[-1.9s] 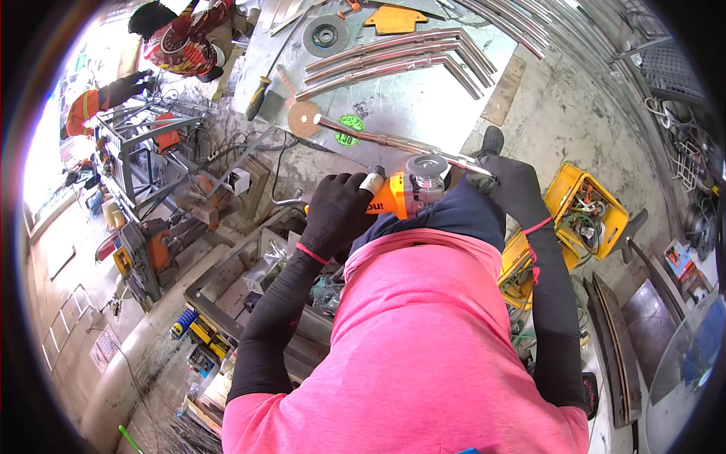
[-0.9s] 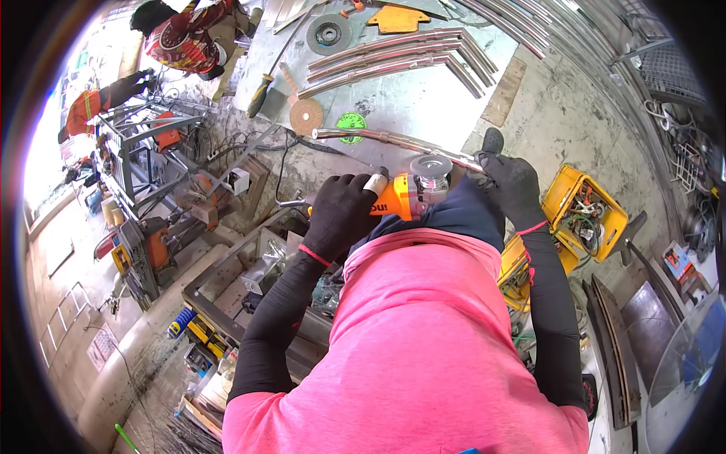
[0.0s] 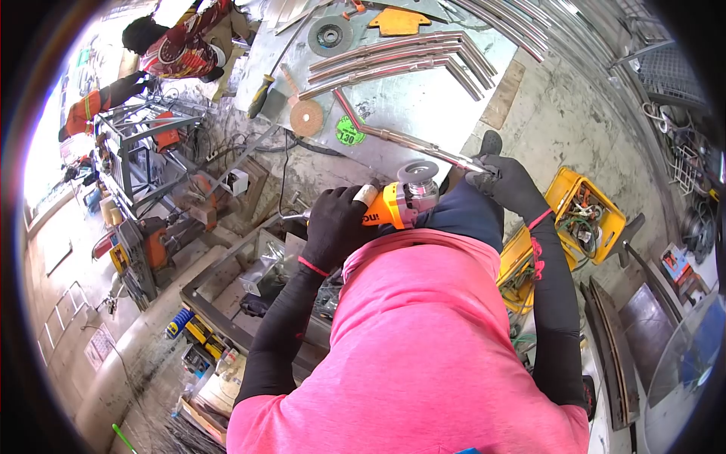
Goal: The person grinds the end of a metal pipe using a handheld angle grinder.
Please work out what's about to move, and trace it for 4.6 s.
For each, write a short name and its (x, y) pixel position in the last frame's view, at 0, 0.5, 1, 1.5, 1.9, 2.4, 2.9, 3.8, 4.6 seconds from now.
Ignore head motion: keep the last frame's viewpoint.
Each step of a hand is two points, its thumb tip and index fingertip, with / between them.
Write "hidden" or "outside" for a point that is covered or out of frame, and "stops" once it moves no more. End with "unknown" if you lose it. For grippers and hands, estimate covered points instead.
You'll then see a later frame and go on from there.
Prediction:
orange angle grinder: (381, 207) (389, 190) (387, 183) (379, 179) (376, 178) (378, 174) (381, 190) (389, 190) (387, 187)
left hand: (380, 222)/(376, 187) (372, 200)/(380, 168) (372, 190)/(378, 163) (365, 185)/(376, 157) (363, 184)/(370, 153) (366, 184)/(374, 153) (365, 195)/(375, 168) (371, 198)/(377, 175) (371, 196)/(380, 166)

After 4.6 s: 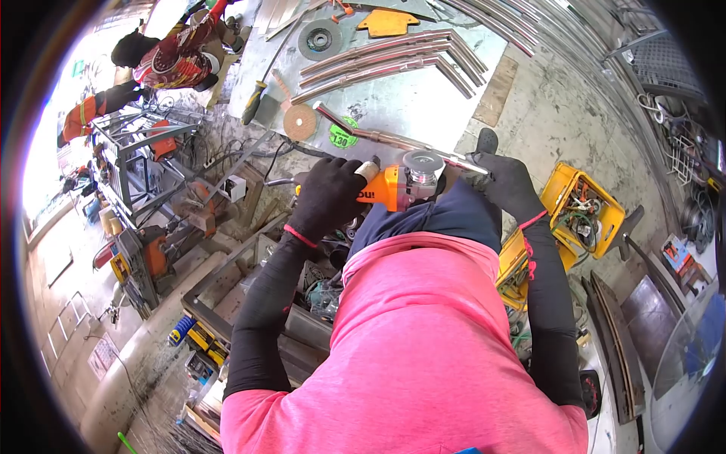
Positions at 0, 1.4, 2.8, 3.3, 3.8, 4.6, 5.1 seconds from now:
orange angle grinder: (381, 188) (316, 212) (353, 132) (335, 139) (264, 114) (274, 95) (275, 98)
bent steel pipe: (403, 143) (416, 142) hidden (371, 216) (414, 139) stops
left hand: (365, 198)/(373, 167) (338, 218)/(325, 196) (353, 208)/(330, 181) (351, 205)/(339, 172) (283, 148)/(267, 146) (287, 130)/(268, 128) (329, 142)/(319, 139)
right hand: (464, 177)/(472, 161) (480, 177)/(492, 148) (321, 167)/(318, 154) (309, 188)/(307, 157) (471, 172)/(483, 141) (486, 170)/(476, 164) (485, 165)/(471, 153)

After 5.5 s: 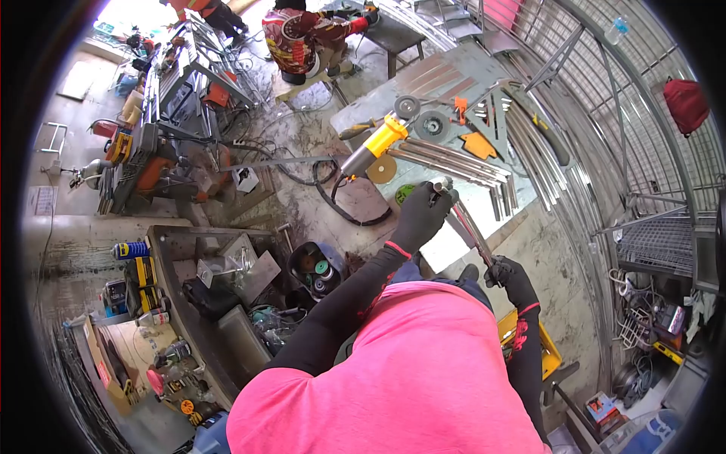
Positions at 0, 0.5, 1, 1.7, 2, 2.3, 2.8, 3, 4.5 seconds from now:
bent steel pipe: (468, 226) (553, 220) (543, 218) (536, 207) (534, 206) (530, 200) (523, 195) (518, 195) (516, 206)
left hand: (451, 193)/(445, 196) (572, 177)/(554, 169) (553, 157)/(534, 153) (530, 124)/(521, 124) (531, 126)/(516, 132) (528, 126)/(513, 133) (518, 125)/(503, 128) (510, 123)/(504, 125) (522, 131)/(506, 136)
right hand: (492, 266)/(486, 261) (569, 201)/(534, 199) (555, 226)/(527, 221) (553, 229)/(517, 234) (548, 229)/(513, 234) (545, 227)/(509, 227) (539, 229)/(509, 229) (534, 227)/(504, 229) (534, 226)/(499, 229)

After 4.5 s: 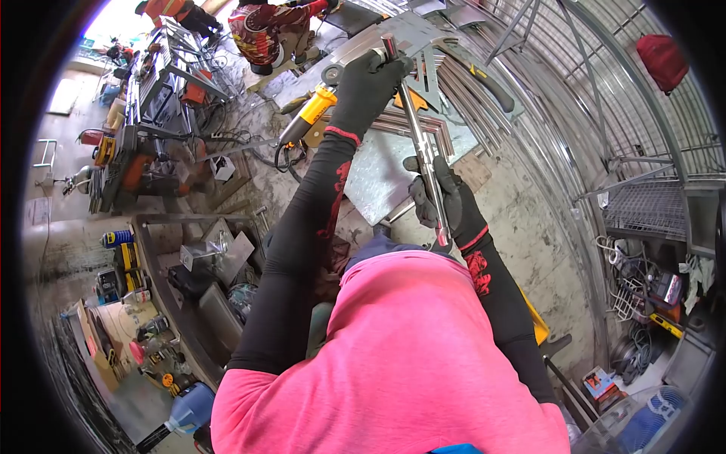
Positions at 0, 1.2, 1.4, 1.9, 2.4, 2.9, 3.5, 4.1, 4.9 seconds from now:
bent steel pipe: (419, 138) (424, 129) (423, 127) (422, 124) (424, 126) (421, 126) (431, 131) (421, 111) (411, 116)
left hand: (406, 63)/(398, 74) (424, 58)/(411, 62) (422, 52)/(409, 57) (421, 52)/(408, 57) (427, 53)/(411, 55) (421, 50)/(407, 55) (445, 66)/(433, 54) (428, 32)/(415, 25) (425, 31)/(406, 26)

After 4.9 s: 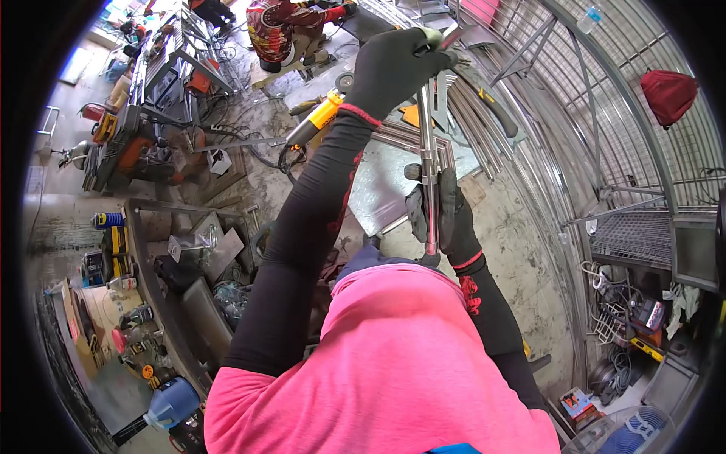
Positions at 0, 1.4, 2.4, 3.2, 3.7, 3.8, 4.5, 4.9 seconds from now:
bent steel pipe: (428, 136) (438, 146) (468, 127) (451, 117) (450, 115) (449, 116) (447, 141) (448, 143)
left hand: (454, 58)/(435, 48) (420, 81)/(450, 92) (413, 182)/(412, 177) (415, 198)/(416, 193) (418, 198)/(423, 186) (418, 197)/(424, 184) (413, 205)/(429, 208) (414, 211)/(428, 208)
right hand: (454, 171)/(406, 174) (467, 170)/(412, 175) (483, 154)/(442, 147) (452, 87)/(446, 90) (449, 87)/(447, 84) (448, 88)/(446, 86) (449, 111)/(443, 114) (449, 115)/(446, 118)

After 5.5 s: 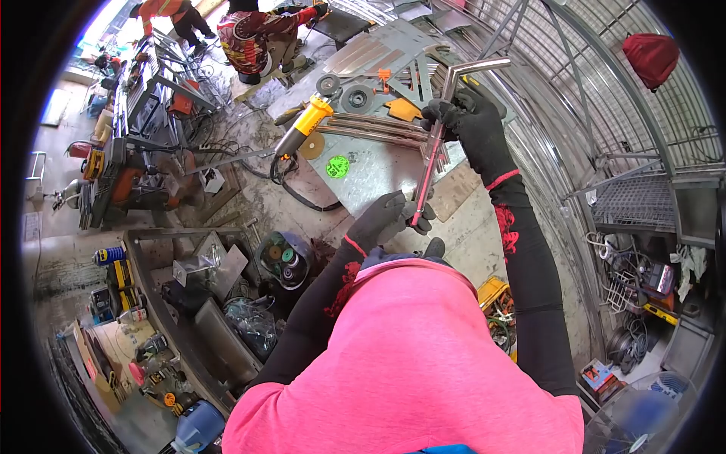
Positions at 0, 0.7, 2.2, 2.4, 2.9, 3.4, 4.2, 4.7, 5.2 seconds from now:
bent steel pipe: (437, 132) (454, 154) (414, 189) (414, 190) (412, 192) (409, 195) (410, 198) (409, 204) (408, 196)
left hand: (403, 202)/(425, 201) (391, 187)/(400, 182) (362, 175)/(374, 175) (359, 170)/(372, 167) (352, 178)/(365, 173) (354, 181)/(361, 175) (354, 182)/(358, 171) (354, 191)/(358, 173) (349, 187)/(353, 168)
right hand: (436, 103)/(431, 105) (470, 128)/(467, 128) (481, 199)/(479, 189) (481, 202)/(475, 194) (479, 199)/(474, 191) (474, 201)/(469, 197) (475, 206)/(469, 203) (470, 213)/(464, 211) (477, 204)/(472, 196)

